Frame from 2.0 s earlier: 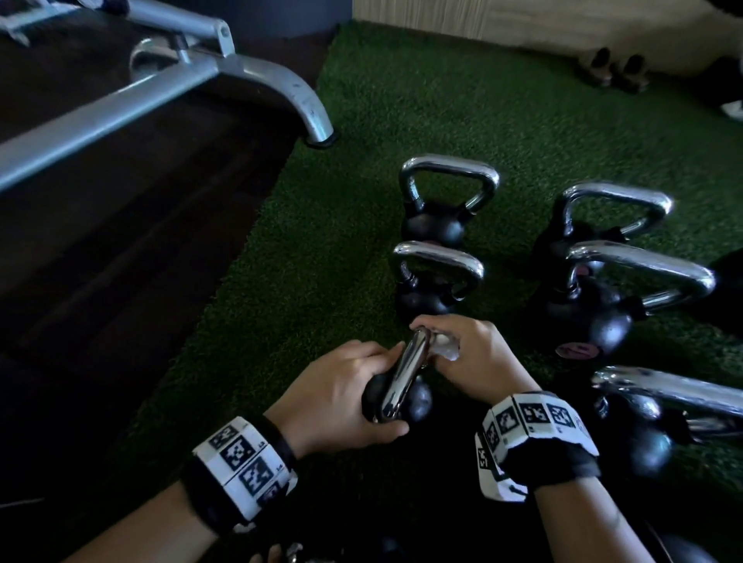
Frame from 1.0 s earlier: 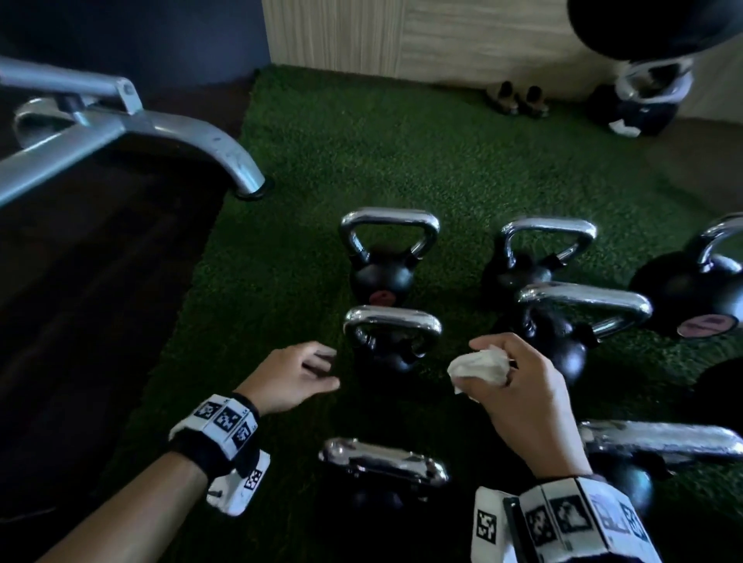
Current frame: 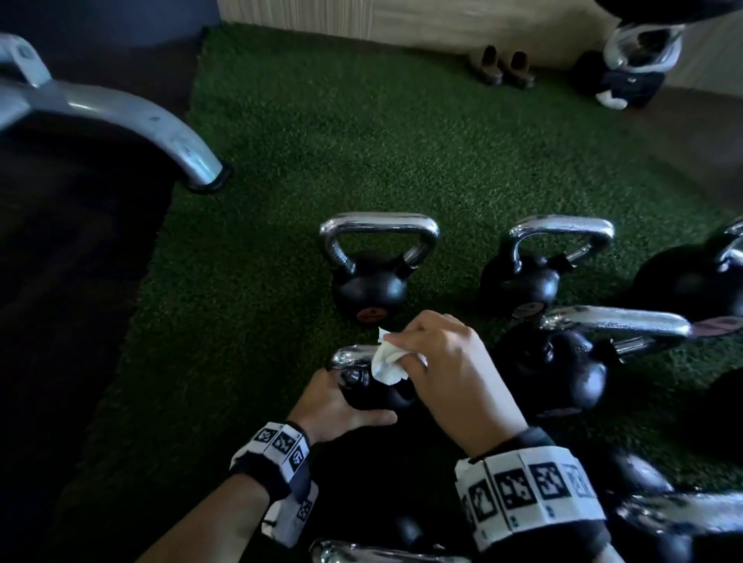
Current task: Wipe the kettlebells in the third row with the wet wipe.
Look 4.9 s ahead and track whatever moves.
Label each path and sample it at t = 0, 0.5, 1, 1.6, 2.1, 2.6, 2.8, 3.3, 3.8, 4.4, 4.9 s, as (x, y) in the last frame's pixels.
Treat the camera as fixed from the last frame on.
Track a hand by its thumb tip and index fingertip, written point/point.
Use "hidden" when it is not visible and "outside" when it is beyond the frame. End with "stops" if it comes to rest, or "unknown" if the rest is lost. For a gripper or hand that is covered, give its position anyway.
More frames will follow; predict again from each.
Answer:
white wet wipe: (391, 360) (428, 361) (441, 389) (424, 321) (386, 332) (365, 350) (357, 360) (330, 385) (337, 359) (372, 337) (375, 351)
small black chrome-handled kettlebell: (376, 378) (383, 378) (388, 380) (395, 380) (395, 380) (397, 380) (397, 382) (392, 381) stops
left hand: (397, 418)/(385, 373) (397, 418)/(387, 373) (395, 418)/(388, 372) (342, 307)/(356, 292) (387, 321)/(396, 307) (359, 351)/(368, 324) (347, 367)/(356, 335) (327, 370)/(336, 367) (342, 355)/(343, 343) (368, 327)/(372, 309) (368, 345)/(373, 325)
right hand: (405, 357)/(385, 348) (448, 360)/(422, 354) (448, 386)/(434, 379) (437, 336)/(438, 313) (421, 335)/(416, 314) (404, 396)/(418, 382) (405, 395)/(416, 382) (409, 395)/(417, 383) (412, 419)/(418, 397) (384, 390)/(385, 364) (382, 389)/(381, 370)

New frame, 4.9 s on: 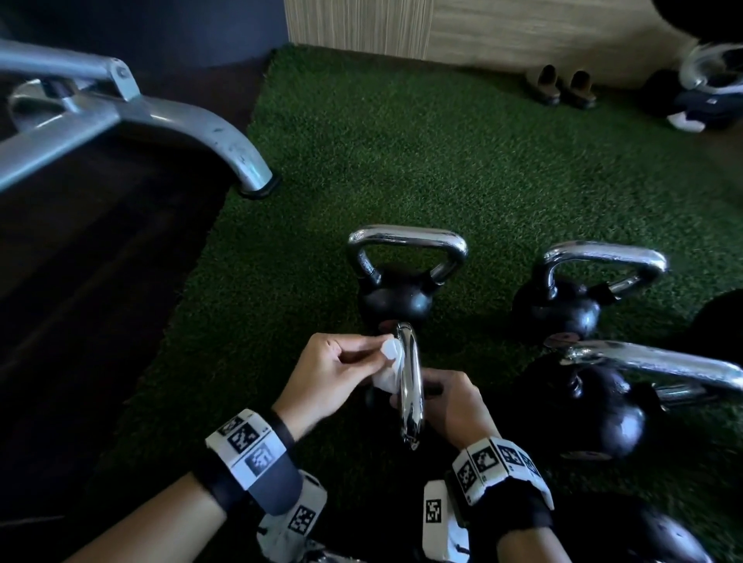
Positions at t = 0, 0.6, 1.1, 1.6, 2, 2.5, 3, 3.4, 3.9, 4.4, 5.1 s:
white wet wipe: (389, 363) (393, 445) (382, 428) (383, 350) (433, 343) (420, 366) (407, 325) (405, 338) (381, 379) (388, 396) (395, 390)
small black chrome-handled kettlebell: (402, 392) (405, 392) (404, 393) (396, 397) (396, 397) (395, 389) (387, 382) (389, 381) (384, 373) (385, 371) (390, 383)
left hand: (382, 357)/(389, 337) (398, 434)/(394, 425) (385, 419)/(386, 409) (381, 343)/(388, 349) (370, 408)/(378, 341) (413, 429)/(396, 348) (395, 424)/(392, 351) (399, 422)/(396, 344) (394, 412)/(403, 390) (389, 417)/(392, 393) (392, 428)/(397, 372)
right hand: (394, 403)/(395, 383) (391, 405)/(402, 384) (406, 403)/(406, 378) (392, 368)/(396, 331) (434, 341)/(438, 332) (407, 351)/(410, 348) (406, 319)/(408, 313) (408, 342)/(405, 329) (383, 382)/(388, 372) (383, 381)/(378, 380) (395, 388)/(390, 376)

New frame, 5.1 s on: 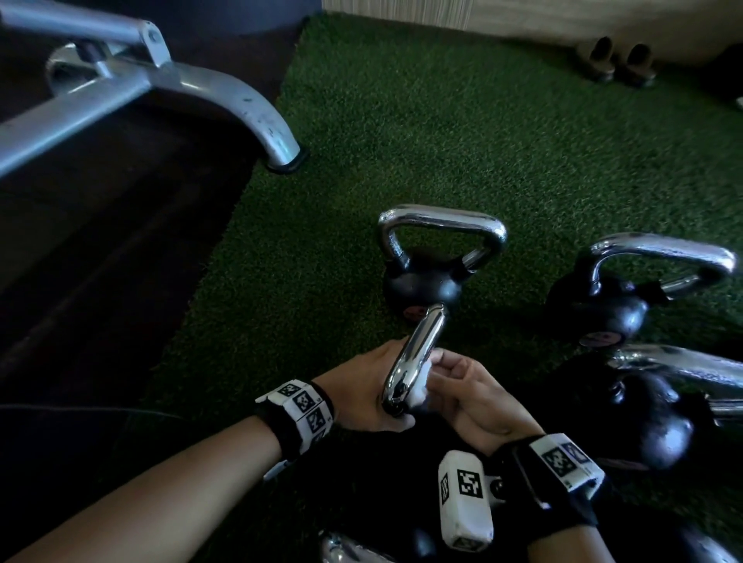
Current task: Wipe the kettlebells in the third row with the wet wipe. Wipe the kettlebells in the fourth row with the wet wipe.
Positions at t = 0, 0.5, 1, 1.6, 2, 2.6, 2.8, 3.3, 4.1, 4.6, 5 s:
white wet wipe: (420, 381) (440, 341) (411, 346) (463, 317) (476, 342) (489, 390) (494, 387) (492, 215) (503, 243) (482, 273) (458, 244)
small black chrome-handled kettlebell: (413, 371) (416, 375) (417, 379) (417, 384) (414, 382) (422, 389) stops
left hand: (413, 417)/(421, 361) (413, 422)/(428, 339) (409, 426)/(420, 342) (434, 435)/(408, 339) (411, 422)/(409, 361) (393, 393)/(385, 375) (362, 372)/(384, 362) (426, 326)/(430, 257) (425, 326)/(431, 265) (416, 329)/(439, 260) (443, 210)/(447, 224)
right hand: (422, 379)/(415, 365) (418, 357)/(438, 345) (429, 340)/(443, 347) (472, 323)/(456, 301) (471, 362)/(449, 333) (470, 405)/(467, 363) (485, 407)/(477, 357) (485, 221)/(489, 199) (511, 239)/(501, 226) (481, 282)/(480, 278) (468, 254)/(469, 233)

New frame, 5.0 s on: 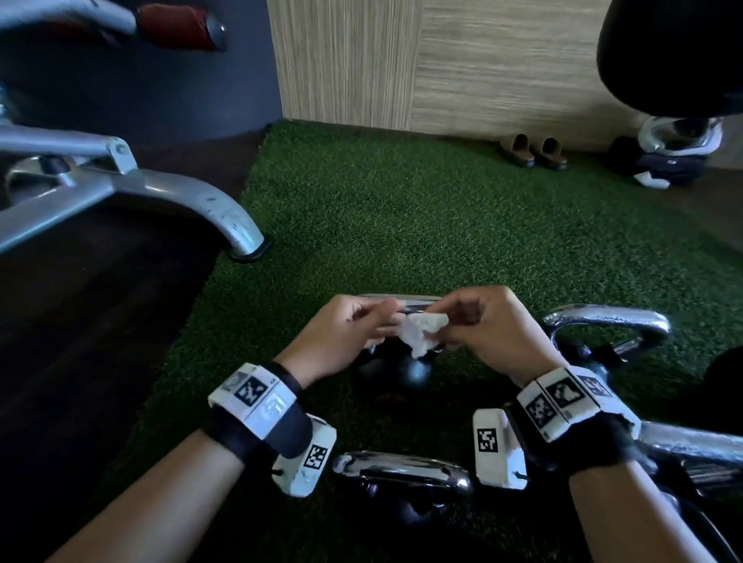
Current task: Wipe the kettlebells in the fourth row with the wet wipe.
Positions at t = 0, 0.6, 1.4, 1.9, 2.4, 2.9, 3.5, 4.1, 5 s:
white wet wipe: (420, 331) (393, 286) (381, 306) (351, 343) (347, 326) (384, 308) (390, 290) (394, 278) (396, 369)
black kettlebell with red label: (397, 354) (397, 354) (400, 350) (399, 348) (399, 346) (395, 339) (399, 336) (400, 338) (403, 341)
left hand: (401, 301)/(408, 311) (385, 283)/(391, 263) (373, 298)/(379, 290) (343, 338)/(350, 335) (355, 325)/(357, 325) (384, 310)/(387, 305) (390, 286)/(387, 282) (399, 284)/(394, 278) (399, 383)/(398, 371)
right hand: (430, 339)/(428, 320) (476, 328)/(480, 310) (409, 354)/(421, 347) (410, 358)/(420, 351) (410, 372)/(426, 357) (414, 357)/(412, 343) (398, 355)/(403, 340) stops

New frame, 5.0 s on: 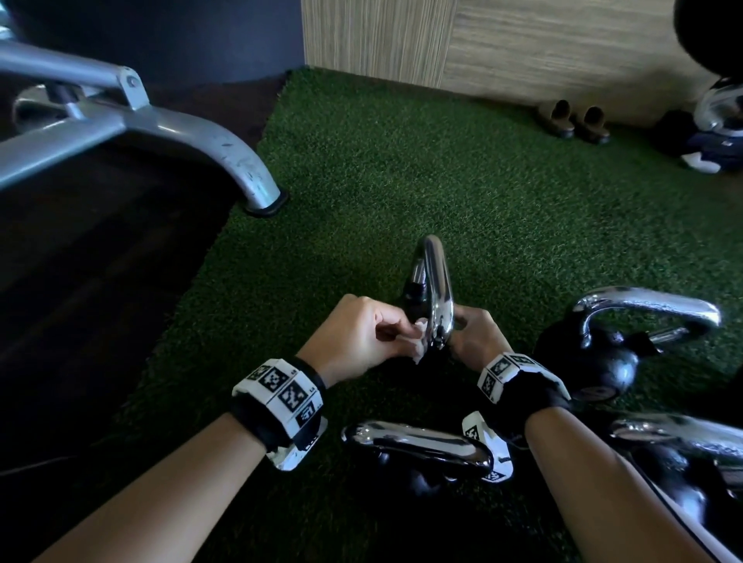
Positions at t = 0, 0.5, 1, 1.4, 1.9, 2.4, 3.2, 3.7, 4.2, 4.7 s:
white wet wipe: (418, 339) (396, 297) (429, 259) (477, 277) (446, 282) (444, 272) (445, 235) (427, 257) (412, 305) (385, 317)
black kettlebell with red label: (426, 310) (418, 315) (418, 315) (418, 315) (424, 314) (424, 311) (424, 304) (418, 300) (412, 299) (417, 312)
left hand: (419, 354)/(419, 341) (390, 307)/(391, 291) (410, 280)/(412, 241) (419, 384)/(392, 286) (427, 355)/(408, 293) (435, 357)/(413, 286) (432, 349)/(417, 286) (432, 335)/(429, 289) (430, 336)/(424, 302) (421, 357)/(417, 287)
right hand: (419, 325)/(423, 314) (460, 301)/(452, 288) (429, 276)/(436, 249) (471, 284)/(481, 270) (441, 285)/(447, 274) (434, 276)/(441, 258) (451, 245)/(447, 227) (428, 272)/(431, 256) (411, 320)/(410, 300) (413, 331)/(405, 318)

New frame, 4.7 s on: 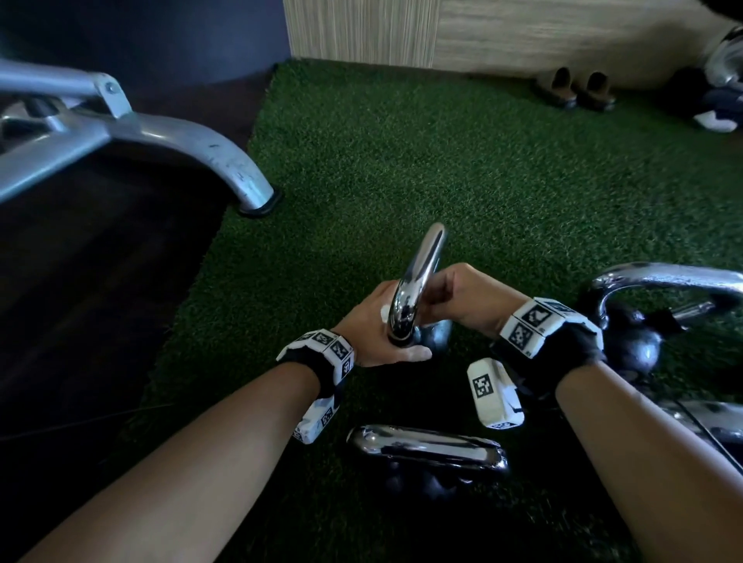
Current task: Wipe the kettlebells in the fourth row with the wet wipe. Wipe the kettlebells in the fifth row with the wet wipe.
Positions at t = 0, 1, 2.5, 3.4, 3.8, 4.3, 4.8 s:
white wet wipe: (387, 313) (420, 268) (458, 242) (509, 277) outside outside (723, 271)
left hand: (428, 352)/(419, 279) (427, 356)/(415, 280) (432, 349)/(397, 292) (408, 302)/(379, 291) (502, 328)/(478, 339) (554, 313)/(540, 289) (636, 349)/(556, 320)
right hand: (417, 326)/(407, 313) (432, 280)/(428, 271) (463, 249)/(430, 222) (495, 275)/(484, 245) (734, 275)/(740, 256) outside (722, 277)/(704, 262)

